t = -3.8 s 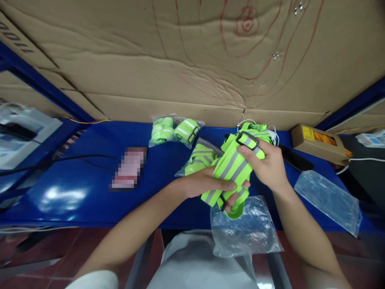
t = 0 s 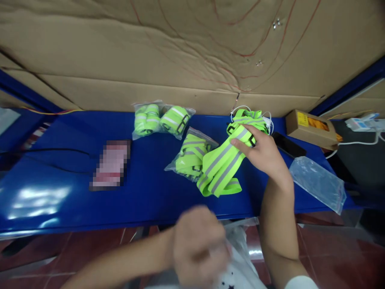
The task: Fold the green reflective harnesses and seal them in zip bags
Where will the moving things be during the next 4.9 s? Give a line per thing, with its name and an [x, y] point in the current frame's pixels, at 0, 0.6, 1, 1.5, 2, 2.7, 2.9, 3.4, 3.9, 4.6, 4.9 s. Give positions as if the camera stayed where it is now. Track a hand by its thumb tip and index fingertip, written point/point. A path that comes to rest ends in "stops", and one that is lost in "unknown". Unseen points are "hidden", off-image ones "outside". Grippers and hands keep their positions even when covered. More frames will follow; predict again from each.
green reflective harness: [226, 162] [239, 145] [277, 52] [230, 103] [214, 152] [229, 164] [231, 163] [228, 153] [234, 149] [232, 152] [233, 155]
clear zip bag: [239, 235] [238, 231] [314, 199] [255, 173] stops
left hand: [232, 222]/[233, 212] [233, 246]/[230, 249] [290, 181]/[274, 184] [224, 191]/[229, 182] [220, 175]/[227, 160] [225, 181]/[232, 168] [224, 180]/[226, 163] [211, 166]/[210, 137] [211, 153]/[206, 153] [237, 159]/[230, 161] [227, 157]/[226, 161]
right hand: [232, 138]/[235, 124] [245, 125]/[245, 116] [267, 29]/[267, 43] [232, 80]/[218, 77] [206, 125]/[194, 96] [235, 143]/[233, 144] [243, 138]/[240, 141] [249, 131]/[244, 135] [259, 126]/[249, 131] [239, 136]/[237, 114] [248, 125]/[246, 119]

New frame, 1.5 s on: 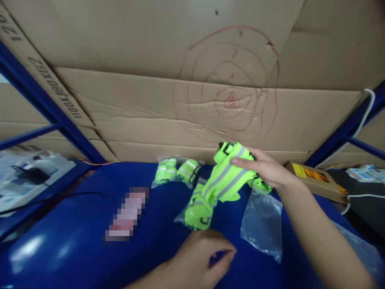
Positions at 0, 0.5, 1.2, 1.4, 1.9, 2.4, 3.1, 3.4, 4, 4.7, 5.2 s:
green reflective harness: [230, 171] [220, 208] [235, 217] [238, 217] [234, 206] [239, 202] [236, 206] [237, 209] [236, 219] [230, 226] [230, 224]
left hand: [232, 250]/[236, 239] [226, 229]/[232, 214] [232, 237]/[238, 222] [231, 236]/[233, 216] [219, 220]/[218, 189] [218, 205]/[214, 205] [240, 213]/[235, 215] [231, 211]/[232, 214] [225, 221]/[228, 207] [236, 250]/[240, 254] unknown
right hand: [229, 161]/[221, 154] [215, 186]/[207, 166] [239, 196]/[238, 195] [246, 191]/[244, 193] [251, 184]/[247, 187] [258, 180]/[251, 183] [240, 191]/[237, 173] [247, 181]/[246, 175] [244, 201]/[240, 192] [237, 209]/[233, 195] [231, 206]/[226, 201]

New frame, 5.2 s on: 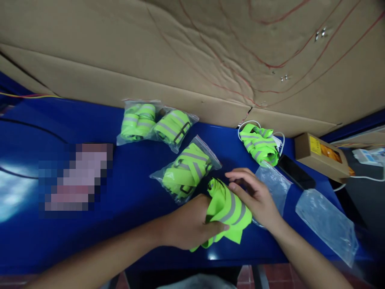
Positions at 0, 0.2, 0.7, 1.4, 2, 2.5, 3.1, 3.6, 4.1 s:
green reflective harness: [227, 210] [223, 208] [234, 209] [233, 201] [228, 201] [235, 201] [236, 193] [227, 199] [225, 204]
right hand: [232, 187]/[225, 178] [224, 225]/[218, 181] [234, 199]/[240, 173] [241, 182]/[224, 181] [248, 190]/[232, 178] [242, 196]/[235, 178] [241, 189]/[245, 167] [232, 195]/[236, 174] [230, 195]/[231, 181]

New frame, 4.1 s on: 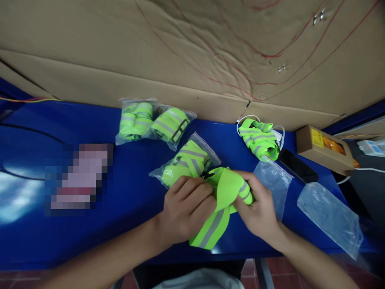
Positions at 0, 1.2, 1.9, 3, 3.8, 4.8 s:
green reflective harness: [224, 199] [226, 201] [236, 199] [226, 207] [219, 203] [233, 180]
left hand: [212, 197]/[212, 208] [244, 236]/[243, 217] [232, 228]/[235, 238] [228, 236]/[230, 243] [230, 240]/[230, 254] [220, 187]/[219, 176]
right hand: [229, 190]/[229, 176] [233, 196]/[228, 175] [241, 178]/[228, 175] [231, 191]/[227, 178] [209, 230]/[207, 184] [237, 173]/[233, 167]

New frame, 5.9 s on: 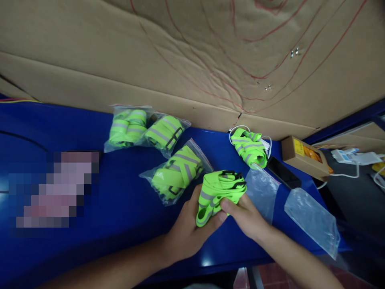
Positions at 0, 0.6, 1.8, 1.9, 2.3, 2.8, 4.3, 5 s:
green reflective harness: [220, 193] [214, 192] [219, 196] [218, 195] [216, 194] [221, 202] [213, 188] [215, 184]
clear zip bag: [262, 193] [251, 202] [220, 156] [220, 155] [219, 155] [223, 162] [233, 155] [224, 159]
left hand: [222, 213]/[217, 185] [216, 197]/[213, 181] [217, 204]/[218, 180] [217, 203]/[217, 179] [214, 199]/[213, 176] [220, 216]/[228, 194] [218, 198]/[214, 183] [215, 199]/[204, 183]
right hand: [217, 203]/[208, 188] [264, 180]/[267, 178] [233, 193]/[215, 186] [233, 193]/[216, 187] [237, 190]/[222, 189] [239, 182]/[236, 181] [235, 196]/[229, 191] [229, 201]/[236, 177]

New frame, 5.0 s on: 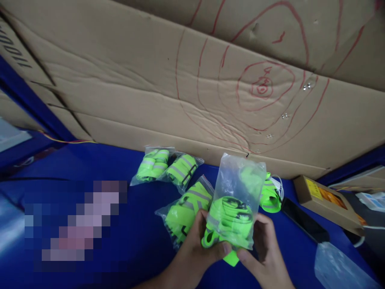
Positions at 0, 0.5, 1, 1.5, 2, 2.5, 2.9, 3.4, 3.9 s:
green reflective harness: [229, 226] [231, 233] [223, 227] [223, 222] [221, 203] [223, 204] [251, 235] [223, 276] [216, 273]
clear zip bag: [236, 199] [228, 199] [218, 199] [216, 199] [224, 210] [224, 212] [255, 236] [223, 268] [215, 265]
left hand: [230, 244]/[218, 225] [243, 282]/[225, 210] [231, 240]/[218, 204] [228, 231]/[219, 207] [233, 239]/[229, 224] [231, 229]/[232, 230] [222, 234]/[217, 222] [214, 216]/[219, 214] [209, 213]/[221, 223]
right hand: [244, 249]/[250, 220] [237, 248]/[233, 223] [233, 238]/[230, 231] [227, 246]/[220, 247] [237, 265]/[221, 238] [243, 254]/[249, 225] [269, 236]/[269, 244] [244, 217]/[238, 225] [242, 222]/[241, 233]

